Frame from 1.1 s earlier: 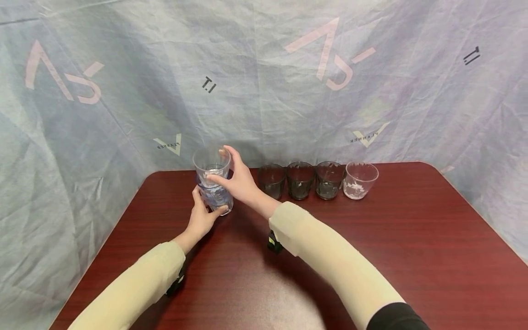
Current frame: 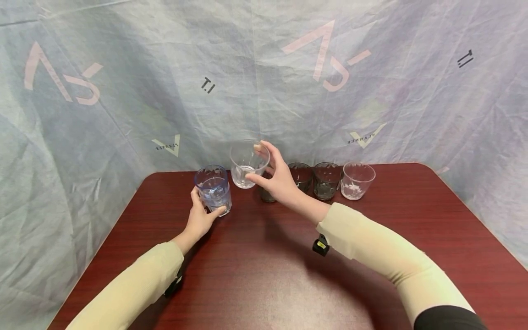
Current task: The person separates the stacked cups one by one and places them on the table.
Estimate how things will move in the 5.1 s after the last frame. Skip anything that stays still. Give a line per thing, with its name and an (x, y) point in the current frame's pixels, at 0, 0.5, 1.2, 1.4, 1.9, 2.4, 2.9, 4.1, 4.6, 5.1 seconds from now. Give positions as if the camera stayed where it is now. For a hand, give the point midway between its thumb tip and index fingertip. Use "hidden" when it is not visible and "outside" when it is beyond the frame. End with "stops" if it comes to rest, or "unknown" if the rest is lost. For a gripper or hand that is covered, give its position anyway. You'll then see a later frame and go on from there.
clear glass cup: (248, 164) (267, 188) (270, 207) stops
blue glass cup: (213, 186) (213, 186) (213, 186) (213, 186) (213, 186) (213, 186) (213, 186) (212, 184) (212, 184) (212, 173)
right hand: (254, 158) (272, 184) (274, 202) (275, 203) (276, 201) (265, 177) (240, 166) (214, 176) (213, 177) (216, 168)

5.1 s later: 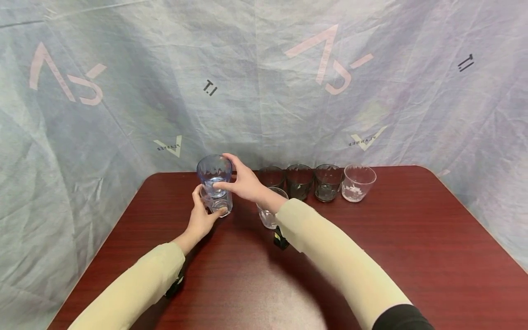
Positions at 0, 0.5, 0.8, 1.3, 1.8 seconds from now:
blue glass cup: (214, 175) (223, 162) (239, 157) (277, 154) (311, 165)
right hand: (219, 169) (229, 156) (245, 152) (285, 149) (320, 161)

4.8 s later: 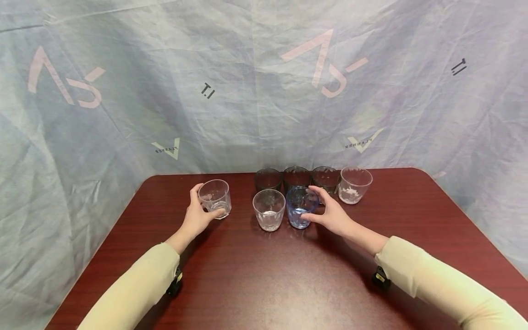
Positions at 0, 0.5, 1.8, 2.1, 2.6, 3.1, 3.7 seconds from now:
clear faceted glass cup: (215, 198) (217, 183) (302, 175) (319, 176) (339, 185) (342, 199) (340, 207)
left hand: (214, 197) (215, 181) (303, 171) (320, 170) (340, 181) (341, 196) (340, 204)
right hand: (307, 202) (307, 202) (354, 194) (368, 196) (386, 198) stops

